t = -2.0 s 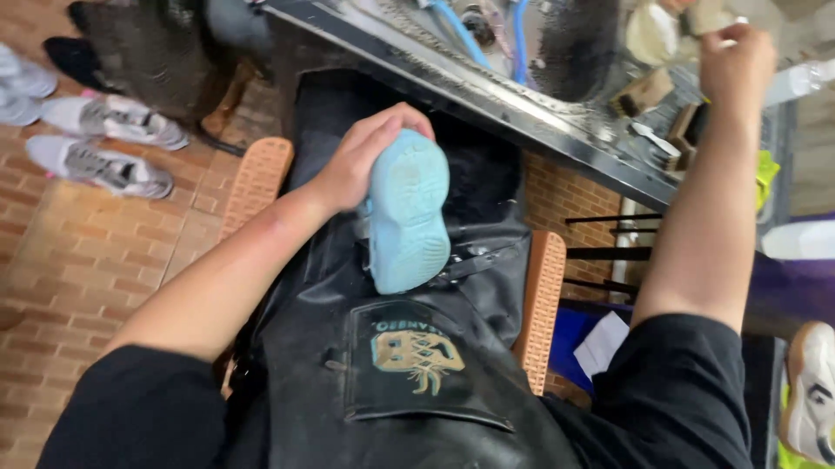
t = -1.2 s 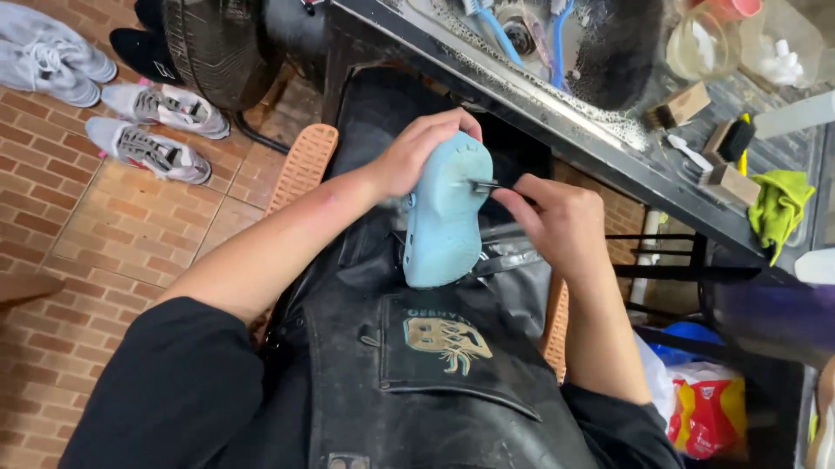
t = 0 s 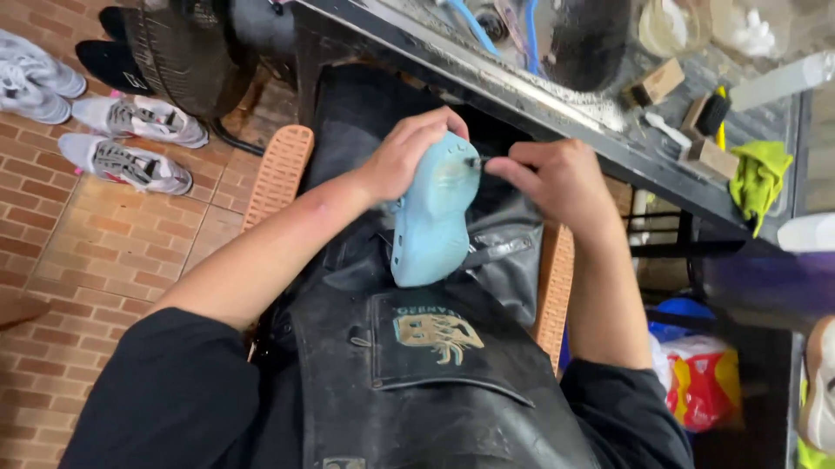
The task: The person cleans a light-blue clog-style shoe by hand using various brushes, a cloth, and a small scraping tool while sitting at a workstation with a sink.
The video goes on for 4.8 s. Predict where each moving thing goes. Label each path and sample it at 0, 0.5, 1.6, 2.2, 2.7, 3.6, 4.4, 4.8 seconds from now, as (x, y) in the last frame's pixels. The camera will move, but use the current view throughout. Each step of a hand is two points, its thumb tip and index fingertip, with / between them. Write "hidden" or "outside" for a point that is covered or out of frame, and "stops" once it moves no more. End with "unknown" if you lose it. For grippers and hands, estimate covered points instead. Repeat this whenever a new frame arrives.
slim black scrubbing brush: (480, 163) (468, 168) (489, 154) (478, 155) (472, 157) (475, 144) (481, 176) (476, 177)
left hand: (447, 122)/(470, 141) (456, 129)/(478, 142) (451, 128)/(479, 141) (444, 128)/(474, 138) (436, 125)/(468, 136) (439, 128)/(468, 137) (437, 116)/(465, 131) (429, 115)/(454, 133)
right hand: (489, 168)/(525, 181) (479, 172)/(523, 181) (497, 156)/(540, 188) (486, 157)/(527, 196) (481, 161)/(521, 197) (485, 148)/(524, 189) (493, 182)/(512, 206) (477, 182)/(505, 201)

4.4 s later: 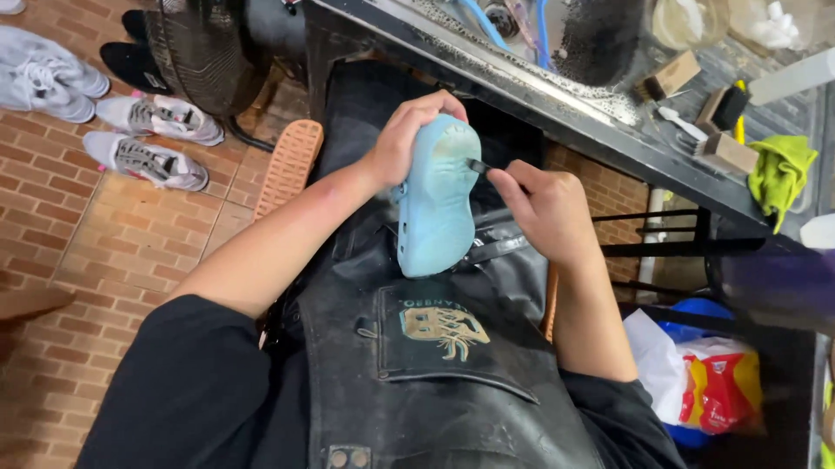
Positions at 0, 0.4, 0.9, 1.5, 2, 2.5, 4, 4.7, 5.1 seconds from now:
slim black scrubbing brush: (484, 169) (479, 170) (452, 178) (453, 186) (485, 168) (471, 173) (487, 153) (455, 172) (480, 164)
left hand: (440, 109)/(468, 124) (432, 108)/(458, 126) (456, 119)/(483, 130) stops
right hand: (496, 175)/(516, 200) (480, 175)/(508, 194) (468, 181)/(501, 193) (470, 185)/(504, 192) (488, 173)/(525, 183) (473, 174)/(509, 179) (485, 160)/(525, 170) (470, 171)/(506, 176) (475, 171)/(510, 178)

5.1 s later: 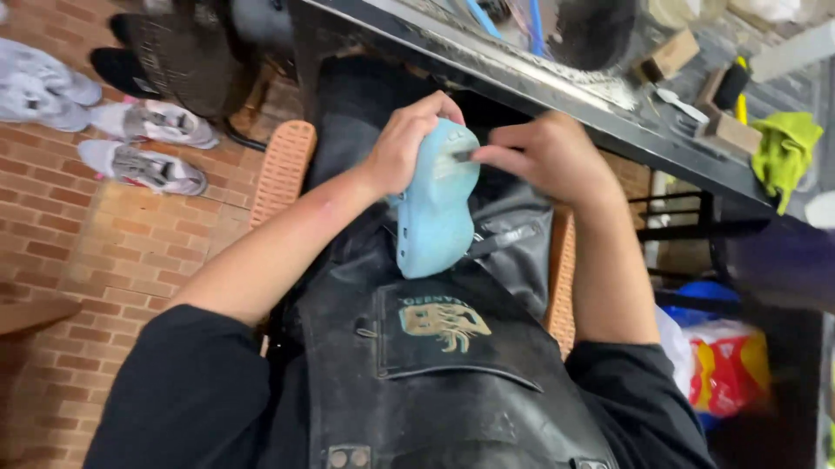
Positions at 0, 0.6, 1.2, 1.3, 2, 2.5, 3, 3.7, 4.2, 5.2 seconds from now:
slim black scrubbing brush: (467, 156) (475, 158) (454, 178) (440, 187) (452, 183) (459, 187) (458, 189) (463, 202) (455, 209) (449, 226)
left hand: (434, 112)/(463, 120) (423, 114)/(452, 122) (426, 114)/(448, 128) (431, 115)/(452, 129) (423, 114)/(445, 125) stops
right hand: (462, 164)/(498, 169) (470, 171)/(507, 177) (459, 184)/(503, 188) (449, 190)/(497, 194) (458, 188)/(504, 194) (466, 191)/(513, 197) (464, 193)/(505, 198) (468, 202)/(505, 207) (460, 213)/(496, 217) (456, 224)/(505, 218)

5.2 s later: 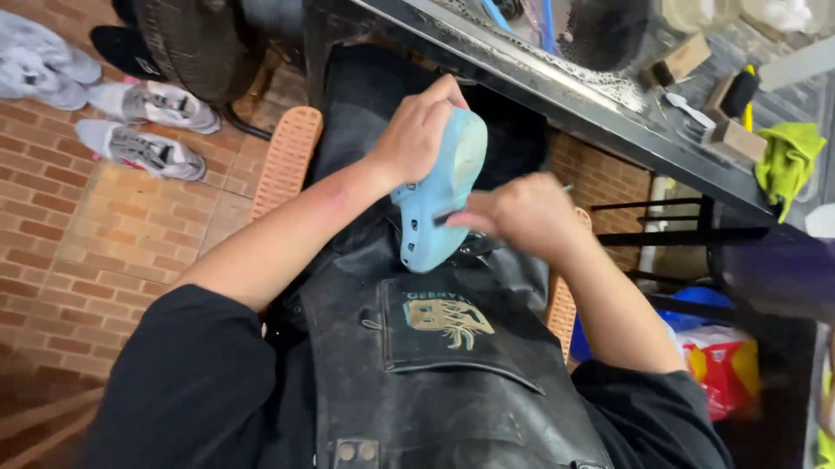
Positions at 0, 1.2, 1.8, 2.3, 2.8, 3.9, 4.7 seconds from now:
light-blue clog shoe: (438, 191) (438, 184) (440, 175) (433, 184) (425, 192) (434, 190) (434, 214)
slim black scrubbing brush: (450, 219) (674, 98) (670, 128) stops
lime-green cloth: (785, 162) (785, 162) (820, 134) (742, 132) (479, 123) (549, 191) (537, 104)
left hand: (439, 101)/(456, 114) (435, 101)/(450, 108) (426, 90)/(445, 101) (427, 93)/(461, 102) (425, 94)/(441, 80) (433, 99)/(465, 106) (435, 134)/(473, 125)
right hand: (458, 216)/(507, 213) (679, 112)/(670, 136) (822, 132)/outside (834, 153)/(831, 157) (445, 169)/(473, 73) (524, 230)/(543, 169) (485, 190)/(465, 154)

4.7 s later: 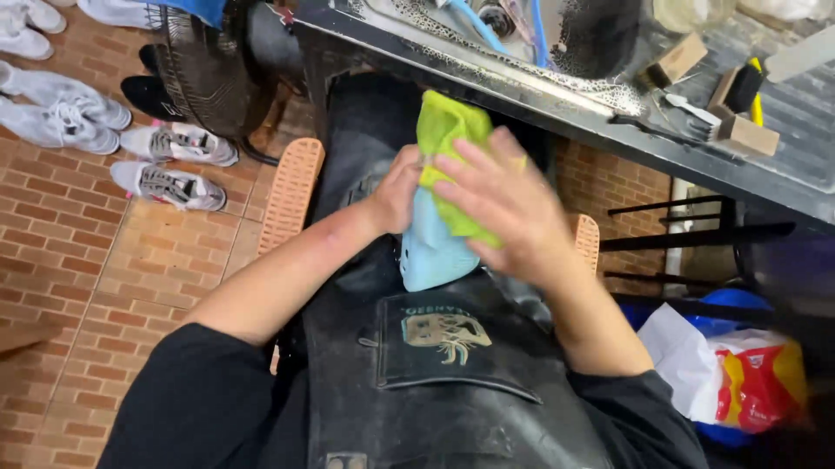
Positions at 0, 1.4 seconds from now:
light-blue clog shoe: (433, 234) (434, 205)
lime-green cloth: (454, 156) (509, 259)
left hand: (430, 160)/(466, 149) (413, 121)/(443, 133)
right hand: (471, 213)/(451, 180) (540, 267)/(505, 257)

